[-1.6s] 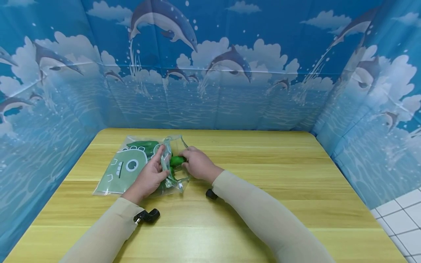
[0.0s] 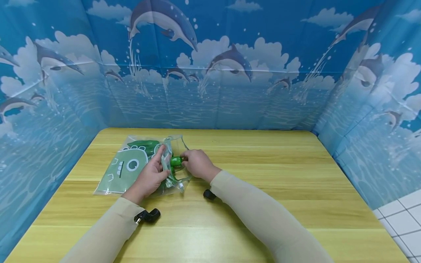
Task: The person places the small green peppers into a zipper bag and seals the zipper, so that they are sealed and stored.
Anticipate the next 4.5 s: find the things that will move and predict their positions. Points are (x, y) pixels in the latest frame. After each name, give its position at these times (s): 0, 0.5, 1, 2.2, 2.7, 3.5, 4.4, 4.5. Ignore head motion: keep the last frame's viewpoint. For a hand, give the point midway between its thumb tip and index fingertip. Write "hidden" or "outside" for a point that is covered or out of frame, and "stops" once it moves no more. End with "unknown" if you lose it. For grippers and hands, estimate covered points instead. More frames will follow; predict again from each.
right hand: (187, 160) (186, 160) (186, 160) (186, 162) (188, 162) (195, 156) (202, 157) (203, 157)

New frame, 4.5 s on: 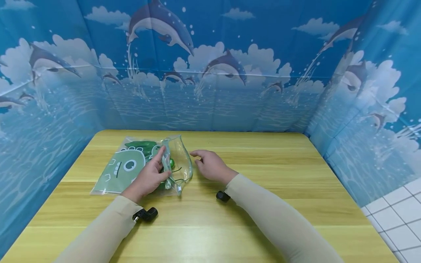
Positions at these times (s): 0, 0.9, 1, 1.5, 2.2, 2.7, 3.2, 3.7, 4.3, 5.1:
left hand: (175, 157) (180, 156) (181, 156) (182, 168) (181, 191) (182, 196) (183, 200) (184, 199) (181, 200) (180, 186)
right hand: (199, 158) (201, 160) (201, 160) (202, 160) (196, 169) (193, 178) unknown

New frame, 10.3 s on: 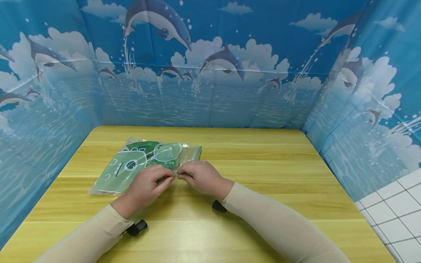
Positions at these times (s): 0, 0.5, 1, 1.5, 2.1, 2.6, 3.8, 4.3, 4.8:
right hand: (184, 177) (184, 176) (186, 176) (187, 175) (188, 173) (191, 171) (199, 167) (201, 165) (204, 164)

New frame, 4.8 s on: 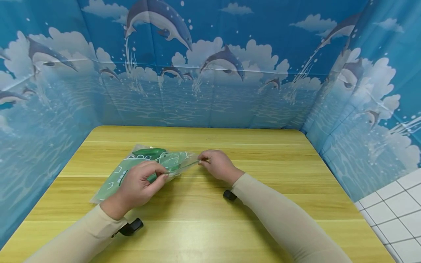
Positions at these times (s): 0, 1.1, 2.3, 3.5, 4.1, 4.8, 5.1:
left hand: (173, 177) (170, 175) (170, 176) (175, 178) (182, 179) (194, 180) (201, 184)
right hand: (204, 163) (210, 161) (213, 158) (215, 156) (219, 154) (224, 154) (227, 154)

